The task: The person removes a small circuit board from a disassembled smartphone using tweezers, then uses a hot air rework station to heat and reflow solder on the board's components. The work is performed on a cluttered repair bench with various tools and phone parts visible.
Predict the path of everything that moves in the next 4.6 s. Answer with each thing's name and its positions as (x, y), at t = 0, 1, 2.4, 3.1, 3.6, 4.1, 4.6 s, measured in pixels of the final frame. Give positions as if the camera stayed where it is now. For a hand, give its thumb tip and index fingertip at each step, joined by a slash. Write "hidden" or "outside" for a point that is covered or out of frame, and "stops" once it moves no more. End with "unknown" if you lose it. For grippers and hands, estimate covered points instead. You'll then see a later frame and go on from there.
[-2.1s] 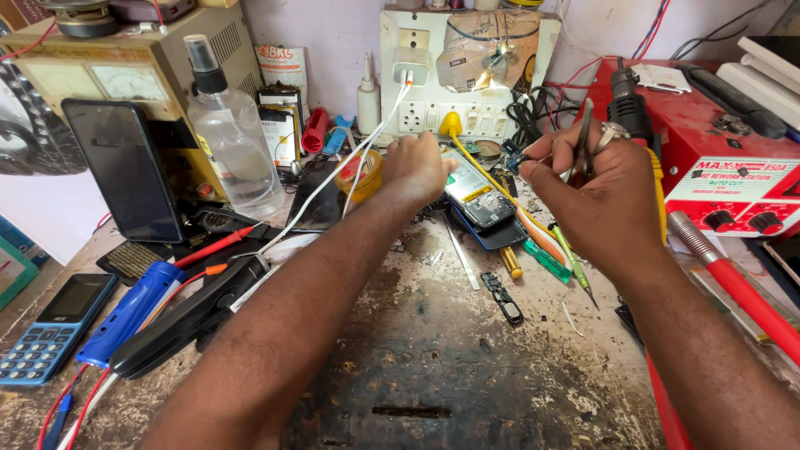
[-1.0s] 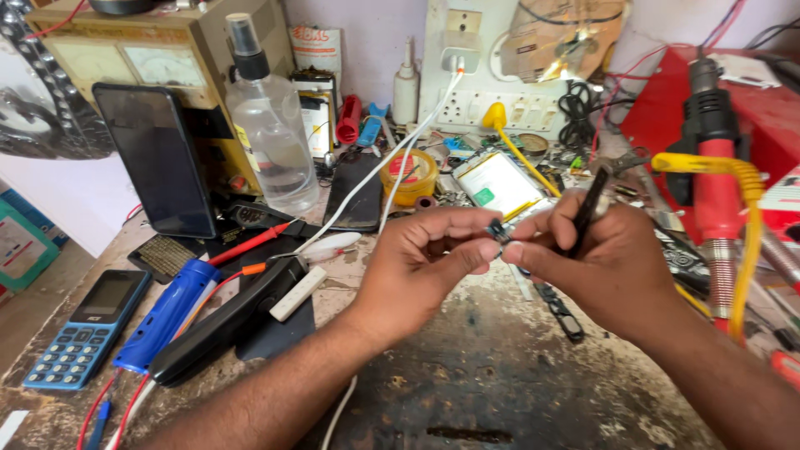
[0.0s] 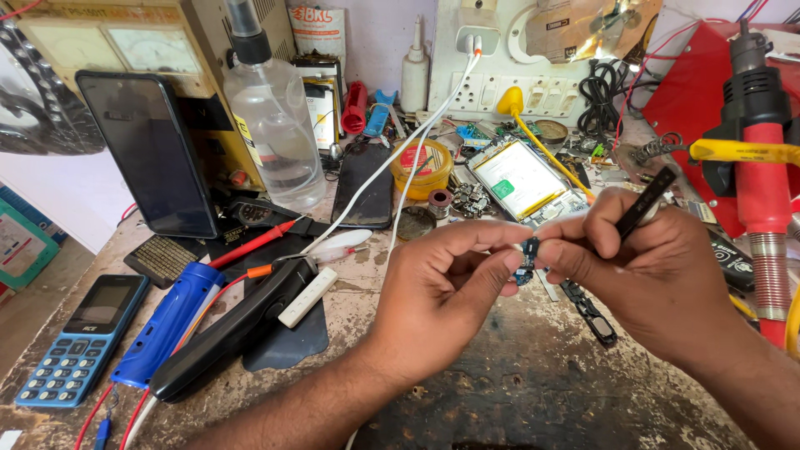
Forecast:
small blue circuit board: (526, 260) (536, 254) (540, 256) (539, 252) (543, 245) (543, 246) (535, 243)
black metal tweezers: (635, 212) (644, 231) (640, 223) (643, 223) (646, 213) (613, 212) (607, 234)
white charging cable: (392, 238) (407, 234) (419, 231) (420, 229) (419, 229) (419, 229) (413, 234)
left hand: (514, 261)/(526, 236) (544, 286)/(541, 228) (550, 283)/(552, 230) (542, 270)/(546, 231) (539, 269)/(545, 229) (546, 271)/(557, 223) (524, 252)/(532, 218)
right hand: (558, 254)/(603, 260) (561, 253)/(606, 267) (563, 246)/(606, 256) (569, 246)/(610, 254) (567, 253)/(609, 248) (564, 247)/(584, 242) (548, 250)/(545, 216)

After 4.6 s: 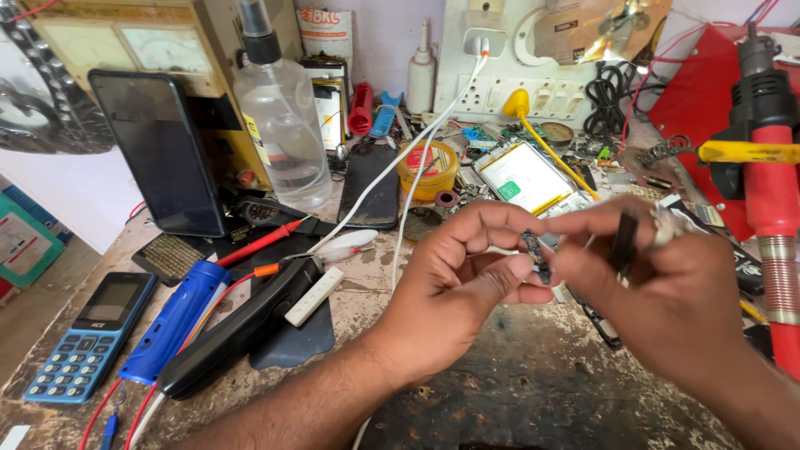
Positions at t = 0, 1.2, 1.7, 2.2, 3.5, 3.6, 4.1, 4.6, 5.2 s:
small blue circuit board: (538, 256) (548, 253) (547, 251) (542, 240) (526, 269) (536, 265) (545, 241) (536, 235) (522, 239)
black metal tweezers: (622, 247) (647, 296) (651, 320) (653, 288) (618, 271) (618, 275) (650, 251) (688, 279) (618, 274)
white charging cable: (399, 244) (405, 219) (407, 217) (407, 217) (402, 239) (404, 238) (408, 219) (365, 321) (365, 321)
left hand: (525, 266)/(534, 228) (525, 260)/(535, 240) (525, 259)/(536, 237) (522, 252)/(533, 230) (525, 254)/(544, 237) (526, 255)/(536, 239) (523, 240)/(544, 229) (526, 254)/(532, 170) (505, 238)/(519, 199)
right hand: (553, 264)/(550, 225) (566, 277)/(578, 250) (563, 275)/(577, 248) (562, 261)/(571, 237) (547, 292)/(552, 273) (549, 289)/(555, 257) (564, 257)/(565, 239) (573, 266)/(584, 245) (556, 284)/(554, 269)

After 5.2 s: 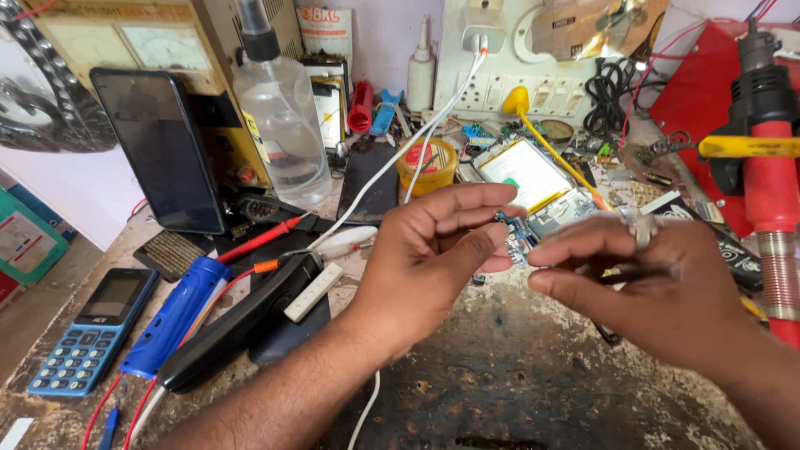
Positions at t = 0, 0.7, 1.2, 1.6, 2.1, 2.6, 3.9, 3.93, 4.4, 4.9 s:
small blue circuit board: (515, 236) outside outside outside stops
black metal tweezers: (612, 273) (545, 242) (608, 366) (570, 379) (577, 368) (547, 390) (503, 348) (503, 344) (510, 279) (520, 398)
red and black hot air gun: (768, 135) (768, 135) (768, 135) (768, 135) (768, 135) (768, 135) (751, 147) (754, 144) (786, 140) hidden
left hand: (498, 235)/(512, 196) (522, 442)/(540, 429) outside/(519, 434) outside/(510, 448) (514, 413)/(526, 395) (501, 387)/(519, 370) (478, 360)/(507, 332) (476, 353)/(507, 327) (465, 303)/(490, 268) outside/(495, 406)
right hand: (550, 282)/(548, 268) (531, 271)/(527, 248) (614, 405)/(602, 341) (611, 428)/(566, 369) (614, 421)/(578, 362) (545, 406)/(559, 381) outside/(784, 192) outside/(789, 191) outside outside

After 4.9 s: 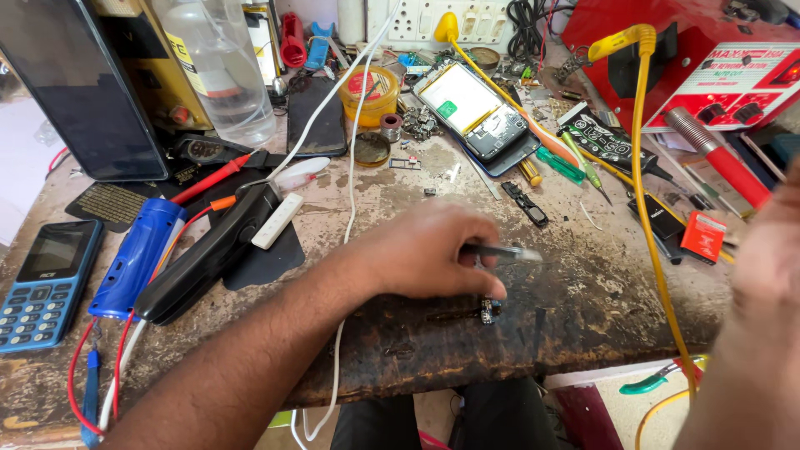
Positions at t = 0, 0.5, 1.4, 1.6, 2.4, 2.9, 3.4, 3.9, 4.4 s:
small blue circuit board: (489, 307) (489, 305) (492, 302) (492, 302) (487, 296) (475, 293) (479, 301) stops
black metal tweezers: (498, 251) (503, 262) (494, 196) (476, 180) (494, 282) (478, 260) (474, 264) (475, 269) (438, 169)
red and black hot air gun: hidden hidden hidden hidden (697, 268) (688, 239) (582, 150) (614, 182) (621, 187)
left hand: (497, 298)/(478, 264) (497, 303)/(493, 274) (506, 213)/(501, 224) (499, 181)/(509, 169) (486, 315)/(508, 283) (459, 309)/(460, 268) (460, 316)/(450, 278) (460, 327)/(451, 284) (445, 169)/(454, 190)
right hand: outside (716, 292)/(710, 288) (722, 319)/(722, 306) (724, 317)/(728, 300) (714, 274)/(722, 249) (719, 220)/(689, 218) (658, 126)/(587, 168) (690, 168)/(609, 181) (686, 181)/(645, 168)

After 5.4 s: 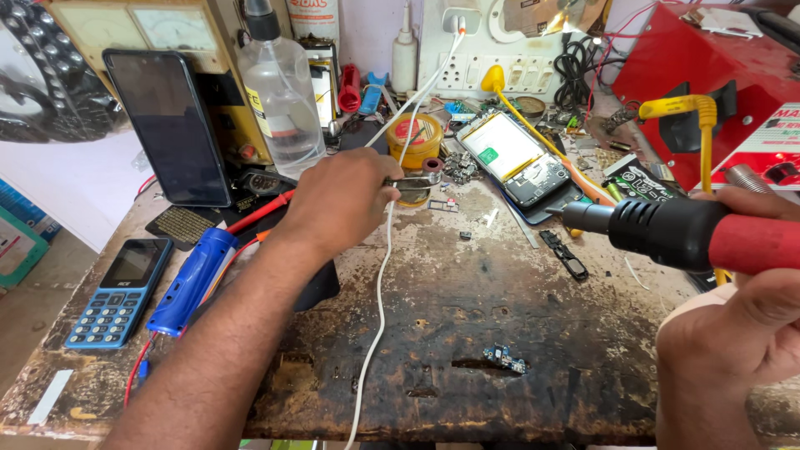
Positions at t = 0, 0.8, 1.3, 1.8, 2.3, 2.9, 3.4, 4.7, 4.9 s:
black metal tweezers: (406, 183) (402, 194) (399, 201) (403, 200) (402, 199) (404, 200) (419, 200) (484, 345) (485, 347)
red and black hot air gun: (725, 240) (709, 237) (716, 225) (712, 222) (711, 218) (712, 218) (719, 246) (689, 295) (675, 299)
left hand: (393, 193)/(392, 180) (367, 199)/(368, 196) (387, 203)/(380, 199) (391, 201)/(390, 199) (391, 200)/(389, 199) (393, 202)/(392, 200) (408, 208)/(414, 203) (465, 338)/(474, 339) (463, 339)/(473, 340)
right hand: (794, 304)/(721, 234) (763, 286)/(706, 227) (763, 310)/(716, 260) (750, 313)/(709, 264) (744, 314)/(705, 266) (737, 315)/(703, 269) (744, 312)/(703, 265) (791, 314)/(696, 257) (772, 319)/(689, 259)

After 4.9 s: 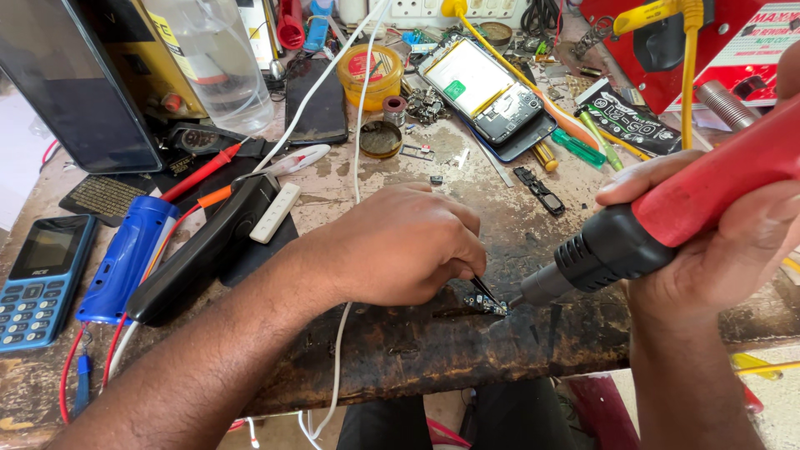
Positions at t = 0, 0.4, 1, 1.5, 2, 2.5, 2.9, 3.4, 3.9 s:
red and black hot air gun: (672, 212) (671, 213) (665, 217) (664, 218) (661, 221) (661, 220) (661, 223) (657, 226) (665, 225)
right hand: (777, 217)/(682, 172) (776, 220)/(676, 174) (775, 212)/(683, 168) (769, 221)/(678, 175) (763, 232)/(695, 154) (766, 233)/(695, 162) (767, 237)/(687, 173) (763, 245)/(681, 170) (773, 239)/(680, 174)

